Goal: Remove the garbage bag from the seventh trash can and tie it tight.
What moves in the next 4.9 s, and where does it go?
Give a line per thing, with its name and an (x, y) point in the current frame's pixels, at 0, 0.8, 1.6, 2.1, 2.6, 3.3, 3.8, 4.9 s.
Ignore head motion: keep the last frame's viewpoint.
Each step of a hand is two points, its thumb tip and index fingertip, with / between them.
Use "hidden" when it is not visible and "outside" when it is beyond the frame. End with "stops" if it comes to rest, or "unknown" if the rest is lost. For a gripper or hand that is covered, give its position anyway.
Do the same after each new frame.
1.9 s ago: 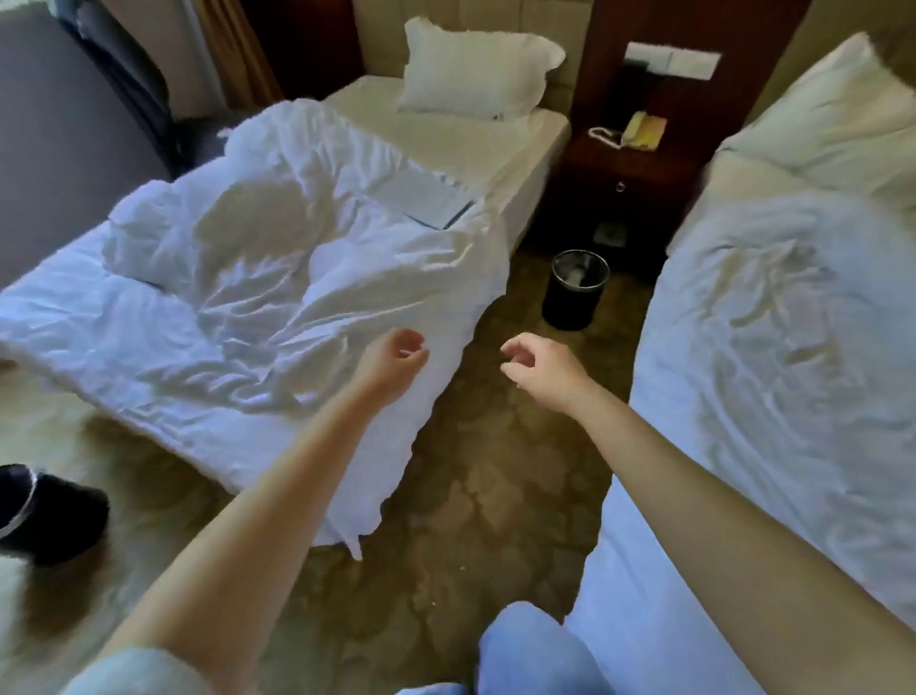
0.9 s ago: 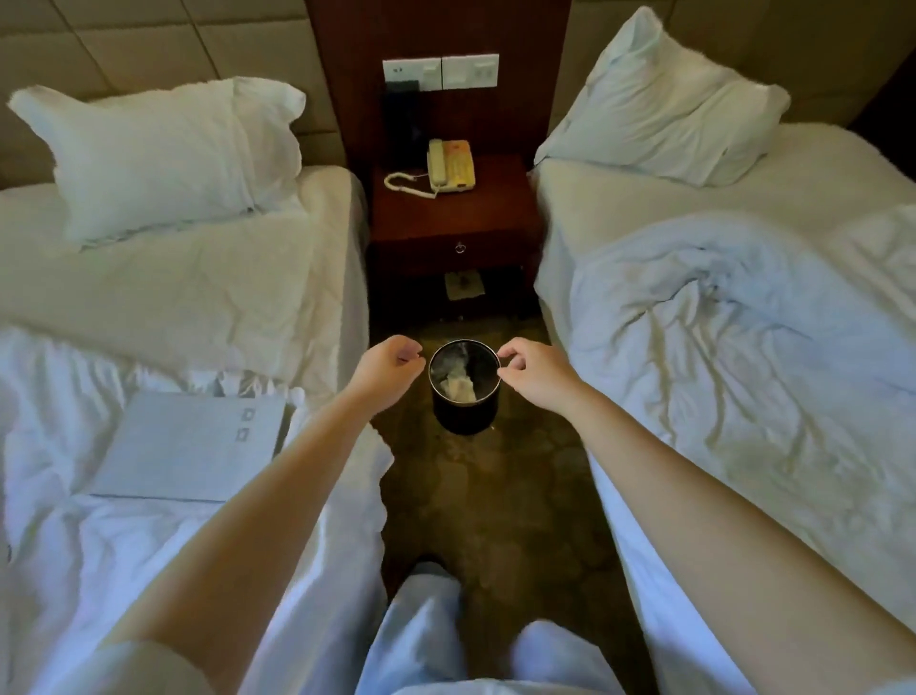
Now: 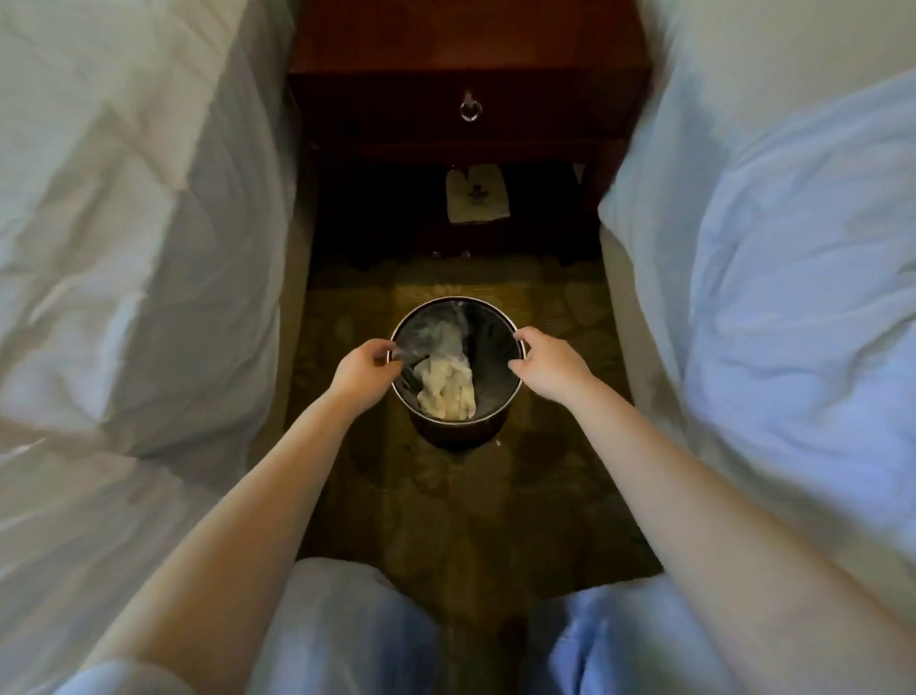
black trash can outer shell with silver rim: (457, 373) (458, 374) (458, 319) (551, 204) (564, 268) (548, 294) (545, 318) (545, 318)
translucent garbage bag with paper waste: (451, 373) (451, 373) (451, 373) (451, 373) (451, 373) (458, 376) (453, 388) (440, 392)
left hand: (401, 361)/(395, 344) (416, 363)/(405, 346) (382, 272)/(349, 228) (471, 189)/(459, 131) (531, 248)/(515, 222) (444, 315)/(422, 293) (410, 321)/(412, 319) (411, 330)/(396, 286)
right hand: (511, 359)/(512, 331) (508, 366)/(520, 345) (556, 262)/(536, 251) (638, 231)/(643, 195) (622, 285)/(625, 275) (535, 310)/(540, 310) (499, 317)/(492, 324) (434, 313)/(427, 314)

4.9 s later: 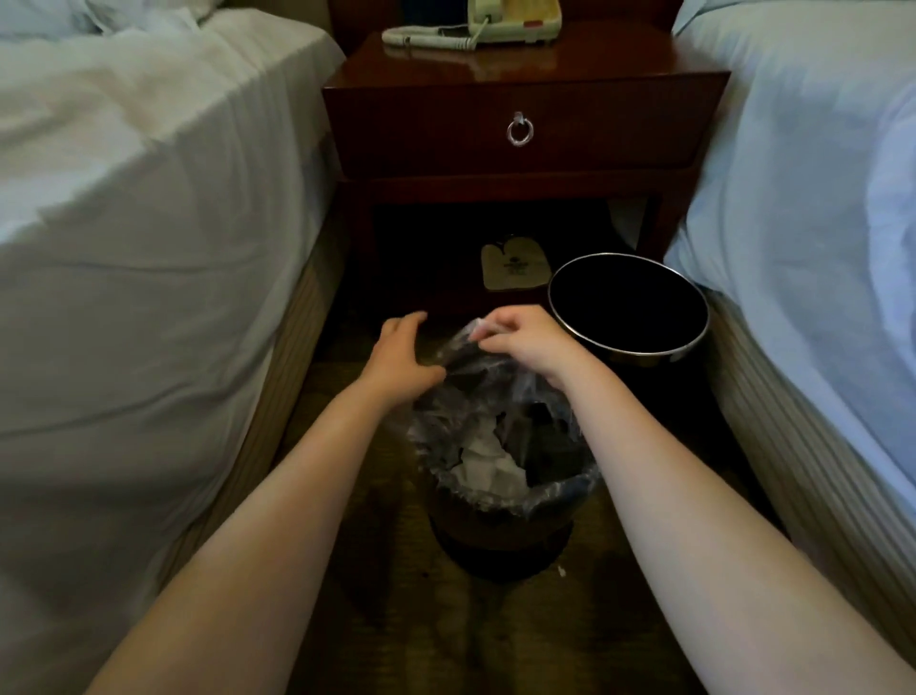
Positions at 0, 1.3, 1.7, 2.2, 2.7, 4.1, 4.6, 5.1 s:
translucent garbage bag with paper waste: (494, 434) (516, 428) (535, 407) (530, 410) (519, 412) (511, 410) (518, 415) (524, 412)
left hand: (444, 370)/(426, 314) (490, 400)/(474, 384) (451, 290)/(451, 276) (477, 332)/(486, 288) (462, 328)/(484, 303) (426, 363)/(372, 331) (467, 314)/(453, 323) (493, 393)/(456, 303)
right hand: (478, 343)/(468, 341) (555, 403)/(567, 373) (595, 264)/(612, 239) (516, 376)/(526, 371) (517, 377)/(520, 373) (526, 373)/(549, 333) (434, 377)/(453, 267) (476, 312)/(494, 326)

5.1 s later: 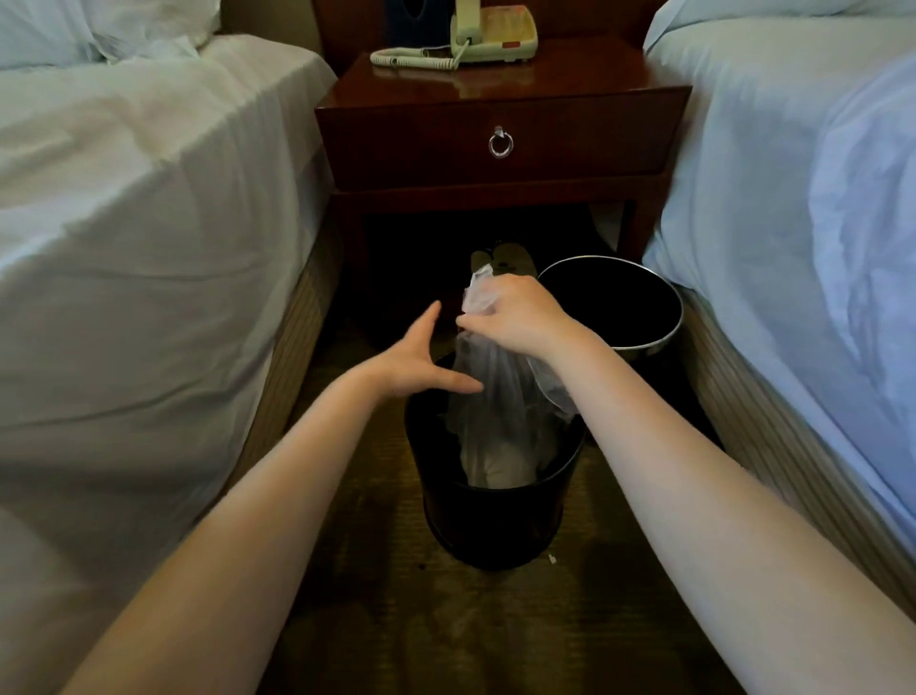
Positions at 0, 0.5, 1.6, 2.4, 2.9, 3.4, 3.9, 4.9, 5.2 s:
translucent garbage bag with paper waste: (504, 398) (502, 394) (488, 414) (488, 418) (489, 423) (508, 421) (512, 427) (502, 419) (496, 422)
left hand: (478, 386)/(443, 304) (483, 311)/(485, 331) (410, 335)/(408, 343) (414, 349)/(403, 344) (440, 356)/(429, 349) (515, 370)/(504, 364) (493, 358)/(497, 349) (521, 361)/(527, 367) (507, 350)/(507, 342)
right hand: (460, 310)/(477, 324) (491, 359)/(506, 284) (515, 339)/(514, 346) (538, 377)/(543, 380) (517, 332)/(520, 339) (529, 332)/(534, 334) (541, 329)/(534, 348) (526, 368)/(519, 373) (529, 350)/(526, 361)

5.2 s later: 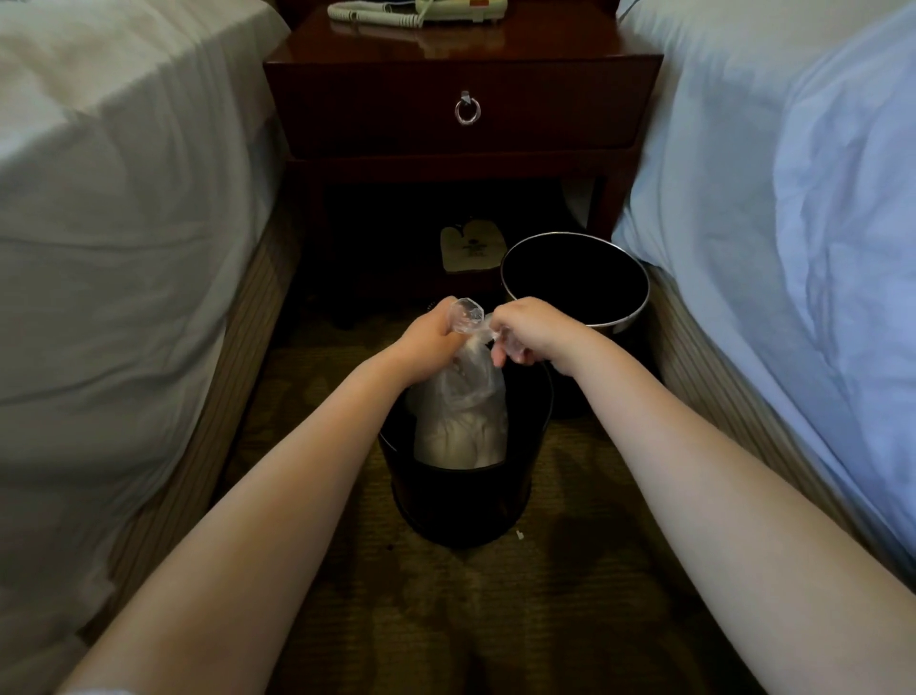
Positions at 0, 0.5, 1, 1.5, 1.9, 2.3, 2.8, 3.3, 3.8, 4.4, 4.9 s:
translucent garbage bag with paper waste: (461, 401) (464, 399) (459, 401) (463, 401) (457, 391) (459, 393) (458, 400) (457, 404) (448, 345) (310, 270) (318, 383)
left hand: (473, 328)/(473, 320) (464, 318)/(464, 324) (480, 355)/(479, 336) (457, 332)/(461, 321) (484, 322)/(484, 303) (473, 322)/(472, 303) (412, 335)/(408, 343) (447, 360)/(431, 340) (440, 279)/(425, 279) (325, 235)/(314, 231) (330, 329)/(311, 318)
right hand: (495, 327)/(491, 339) (472, 358)/(473, 364) (487, 369)/(471, 321) (471, 361)/(478, 365) (506, 313)/(495, 308) (491, 336)/(478, 339) (513, 326)/(512, 331) (498, 333)/(494, 338) (523, 233)/(516, 236) (373, 234)/(373, 225) (364, 307)/(373, 287)

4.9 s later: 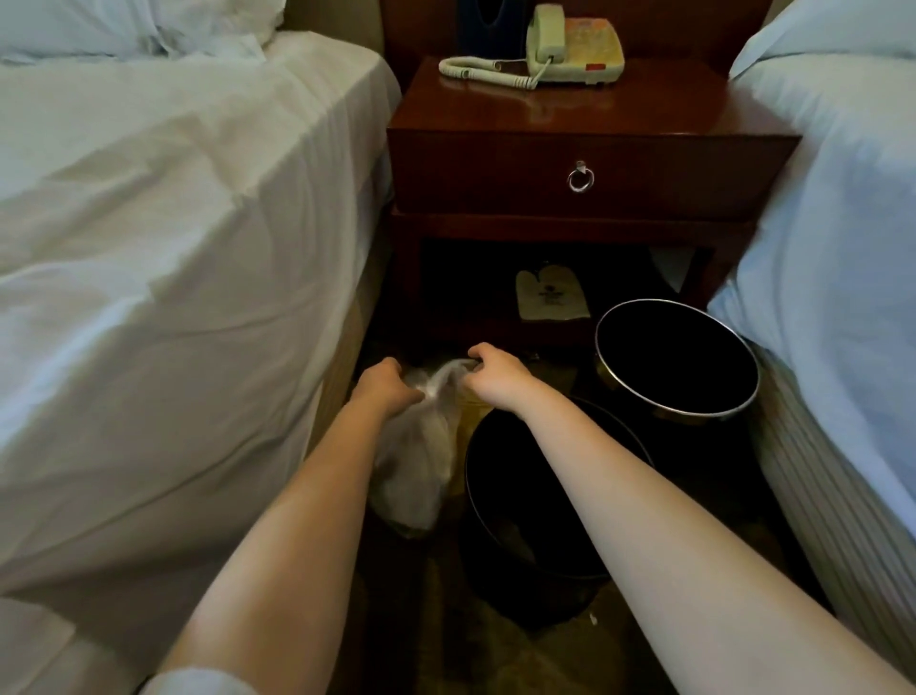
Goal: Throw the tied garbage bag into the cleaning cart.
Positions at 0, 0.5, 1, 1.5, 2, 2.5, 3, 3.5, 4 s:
left hand: (423, 391)/(401, 374) (467, 250)/(455, 254) unknown
right hand: (462, 375)/(467, 350) (515, 246)/(499, 249) unknown

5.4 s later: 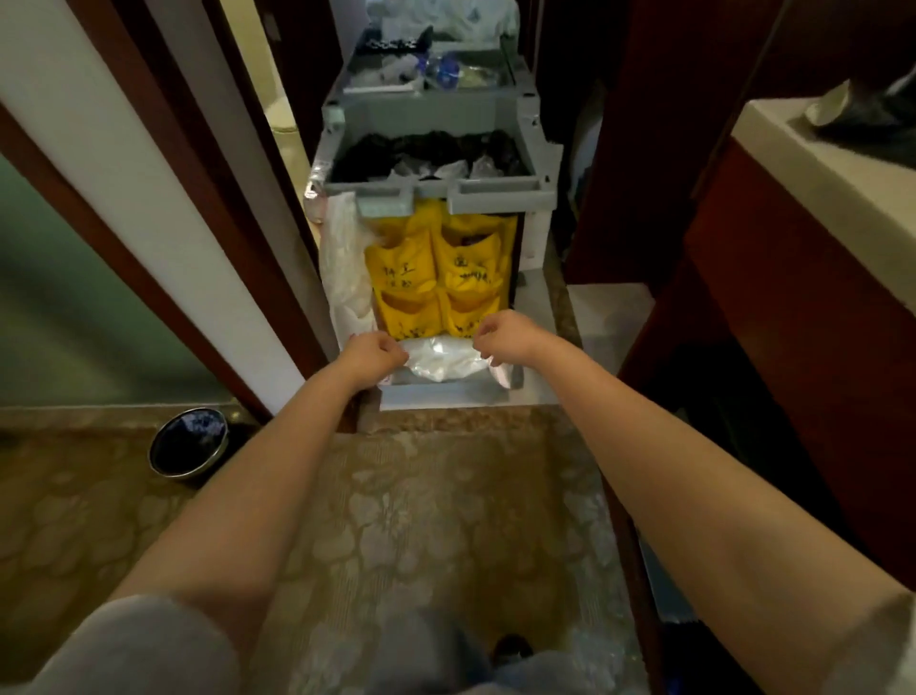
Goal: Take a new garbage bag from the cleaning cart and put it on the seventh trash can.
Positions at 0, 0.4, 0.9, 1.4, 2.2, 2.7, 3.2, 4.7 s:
empty clear plastic garbage bag: (345, 265) (345, 221) (351, 216) (316, 269) outside hidden hidden hidden
left hand: (404, 353)/(400, 360) (360, 246)/(342, 239) (353, 209)/(330, 204) (271, 268)/(277, 266) outside unknown
right hand: (475, 341)/(476, 345) (417, 244)/(411, 247) (356, 201)/(345, 187) (291, 253)/(285, 255) outside unknown

